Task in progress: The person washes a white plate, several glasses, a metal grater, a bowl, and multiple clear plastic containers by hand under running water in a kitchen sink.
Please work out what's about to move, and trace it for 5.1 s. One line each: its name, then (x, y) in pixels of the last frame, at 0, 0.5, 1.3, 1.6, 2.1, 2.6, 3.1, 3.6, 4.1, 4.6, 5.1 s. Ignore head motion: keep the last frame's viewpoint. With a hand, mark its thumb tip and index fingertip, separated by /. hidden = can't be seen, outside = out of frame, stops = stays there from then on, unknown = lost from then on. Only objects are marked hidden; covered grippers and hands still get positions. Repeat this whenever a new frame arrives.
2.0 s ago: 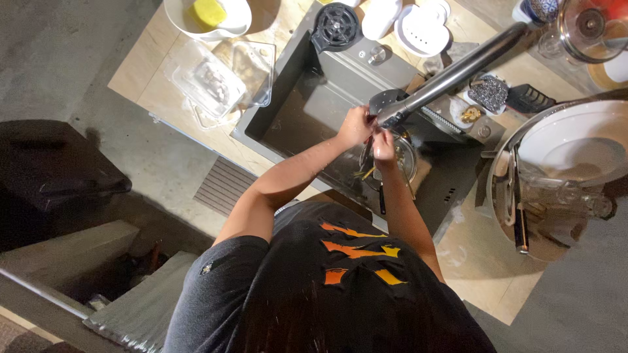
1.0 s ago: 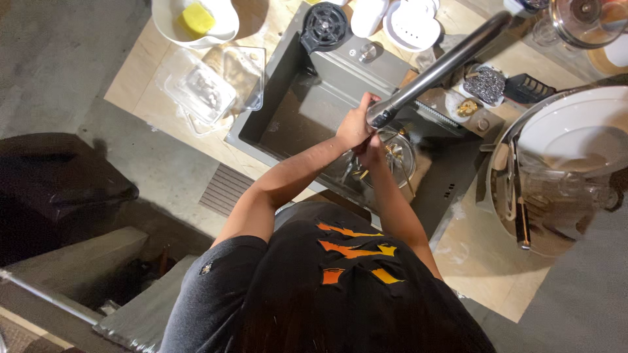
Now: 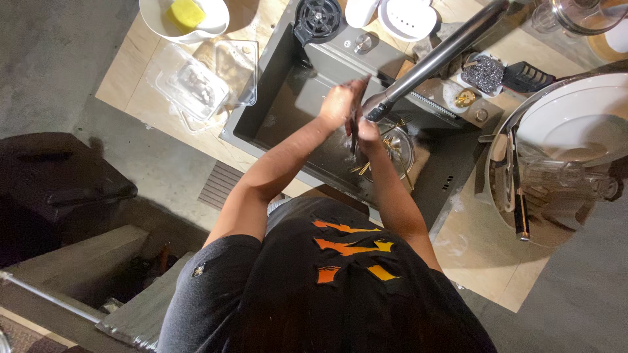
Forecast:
black slotted spatula: (355, 113) (362, 118) (358, 112) (367, 117) (370, 108) (352, 113) (512, 160) (521, 160) hidden hidden hidden
bunch of gold cutlery: (389, 152) (389, 152) (389, 152) (389, 152) (389, 152) (389, 152) (389, 152) (389, 152) (389, 152) (379, 145) (363, 151)
left hand: (357, 94)/(368, 75) (360, 80)/(358, 75) (358, 87)/(361, 75) (365, 111)/(376, 88) (368, 117)/(367, 107) (349, 108)/(342, 108) (329, 136)/(328, 133) (329, 148)/(331, 147) (327, 149)/(330, 149) (344, 131)/(346, 131) (362, 117)/(362, 122)
right hand: (356, 114)/(348, 122) (370, 134)/(360, 144) (356, 124)/(354, 122) (349, 125)/(350, 119) (358, 125)/(356, 119) (364, 150)/(366, 150) (515, 187)/(525, 180) (527, 187)/(538, 177) (432, 155)/(435, 158) (378, 152)/(384, 154) (367, 138)/(375, 144)

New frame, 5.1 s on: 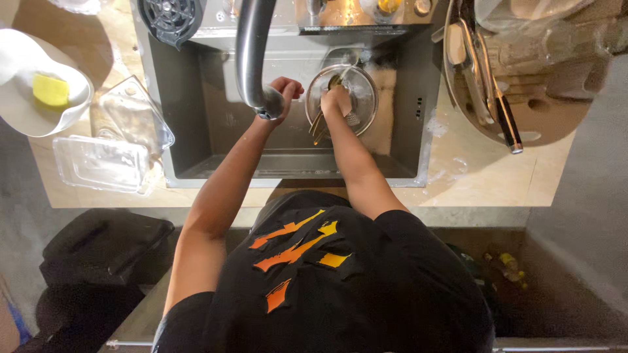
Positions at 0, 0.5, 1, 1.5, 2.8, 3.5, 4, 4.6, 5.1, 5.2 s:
bunch of gold cutlery: (326, 106) (315, 91) (273, 88) (281, 84) (279, 102) (277, 97) (279, 96) (282, 94) (285, 103) (288, 104)
flat metal grater with black handle: (345, 110) (345, 110) (345, 110) (345, 110) (295, 131) (277, 128) stops
left hand: (293, 83)/(298, 87) (295, 84)/(294, 84) (275, 73)/(283, 73) (297, 63)/(291, 54) (285, 82)/(291, 89) (275, 73)/(275, 74) (267, 58)/(267, 58) (269, 84)/(267, 67) (277, 81)/(274, 66) (282, 84)/(271, 67)
right hand: (324, 90)/(336, 91) (309, 87)/(311, 84) (290, 98)/(284, 94) (317, 106)/(310, 105) (299, 118)/(298, 116) (312, 83)/(305, 81) (274, 75)/(268, 67) (275, 81)/(274, 89) (280, 93)/(280, 86) (277, 96)/(274, 86)

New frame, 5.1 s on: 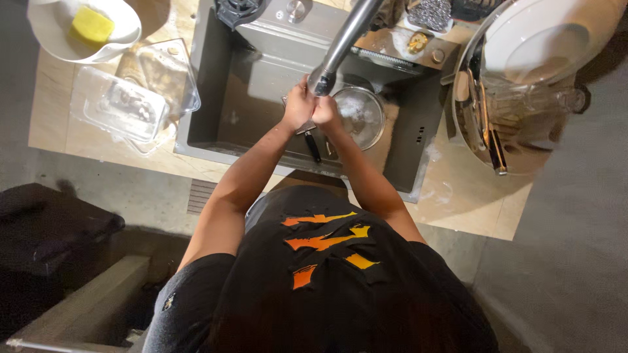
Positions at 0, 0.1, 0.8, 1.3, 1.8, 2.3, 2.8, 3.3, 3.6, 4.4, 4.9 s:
bunch of gold cutlery: (314, 110) (317, 110) (299, 90) (357, 102) (501, 110) (485, 98) hidden hidden hidden hidden hidden
flat metal grater with black handle: (305, 128) (305, 128) (305, 128) (305, 128) (305, 128) (305, 128) (303, 122) (307, 98) (292, 117) (330, 99) (317, 96)
left hand: (314, 88)/(314, 75) (318, 91)/(312, 74) (272, 48)/(266, 41) (311, 87)/(311, 81) (322, 85)/(328, 87) (321, 98)/(326, 93) (288, 107)/(292, 104) (268, 108)/(269, 103) (280, 100)/(278, 99) (309, 91)/(312, 89) (294, 81)/(293, 88)
right hand: (311, 100)/(311, 95) (308, 102)/(307, 93) (298, 91)/(294, 91) (366, 126)/(366, 117) (510, 113)/(512, 114) (479, 104)/(483, 97) (315, 154)/(316, 144) (298, 91)/(308, 90) (315, 93)/(316, 91) (411, 90)/(392, 88) (393, 95)/(375, 95)

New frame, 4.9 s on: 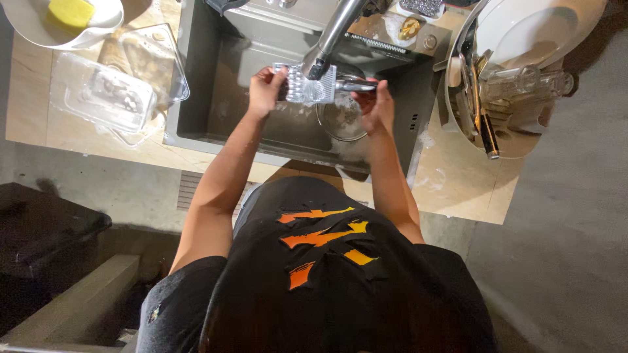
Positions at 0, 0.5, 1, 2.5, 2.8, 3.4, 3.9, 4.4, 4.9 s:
flat metal grater with black handle: (309, 84) (248, 81) (284, 82) (525, 97) stops
steel mesh strainer bowl: (346, 109) (346, 109) (346, 109) (346, 109) (355, 102) (302, 100) (299, 97) (291, 84) (279, 89)
left hand: (285, 68)/(284, 76) (227, 81)/(217, 59) (265, 85)/(264, 79) (296, 127)/(300, 124) (296, 129)/(300, 128) (301, 93)/(297, 76) (291, 88)/(291, 89) (280, 78)/(281, 77) (257, 77)/(261, 75)
right hand: (386, 82)/(368, 82) (314, 78)/(305, 75) (358, 66)/(343, 68) (508, 124)/(518, 115) (341, 137)/(346, 123) (311, 90)/(302, 77) (313, 60)/(327, 36) (314, 63)/(324, 46) (317, 62)/(324, 48)

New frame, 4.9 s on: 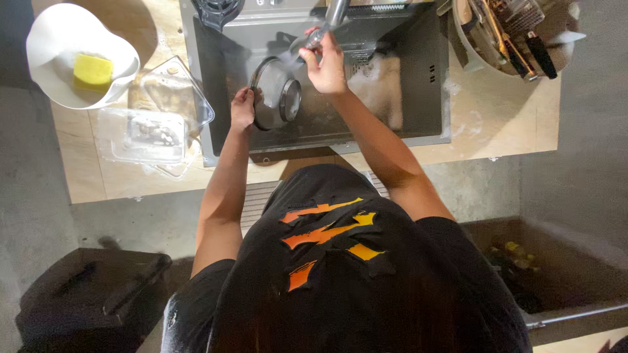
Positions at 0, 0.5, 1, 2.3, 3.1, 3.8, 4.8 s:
steel mesh strainer bowl: (276, 93) (258, 79) (256, 89) (272, 96) (256, 91) (279, 91) (275, 99)
pull-out faucet spray head: (305, 47) (298, 66) (304, 74) (306, 61) (318, 63) stops
left hand: (251, 87)/(255, 84) (234, 92)/(235, 90) (229, 95)/(231, 91) (244, 98)/(250, 96) (227, 108)/(233, 103) (268, 122)/(272, 115) (254, 115)/(252, 114)
right hand: (301, 53)/(304, 37) (294, 67)/(296, 53) (303, 74)/(306, 57) (297, 69)/(300, 51) (313, 70)/(316, 51) stops

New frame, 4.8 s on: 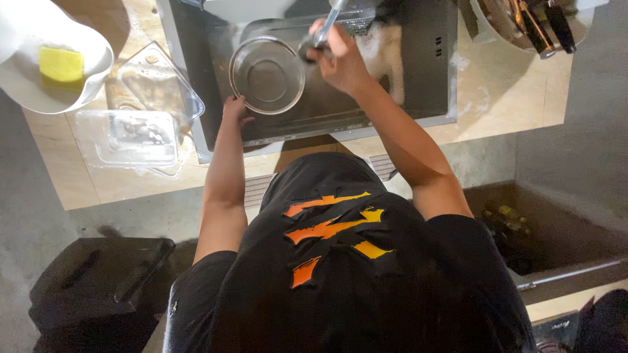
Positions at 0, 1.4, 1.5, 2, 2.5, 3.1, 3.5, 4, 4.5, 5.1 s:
steel mesh strainer bowl: (267, 76) (291, 54) (297, 54) (295, 78) (317, 62) (313, 57) (312, 48) (295, 60) (278, 28) (351, 29)
pull-out faucet spray head: (312, 45) (319, 28) (310, 24) stops
left hand: (244, 95)/(242, 93) (262, 77)/(255, 62) (269, 72)/(262, 62) (281, 71)/(265, 65) (316, 54)/(297, 42) (306, 35)/(303, 16) (332, 37)/(330, 9) (278, 28)/(275, 33) (232, 35)/(248, 37) (294, 35)/(301, 33)
right hand: (309, 52)/(309, 29) (304, 40)/(302, 38) (310, 26)/(306, 28) (319, 41)/(322, 47) unknown

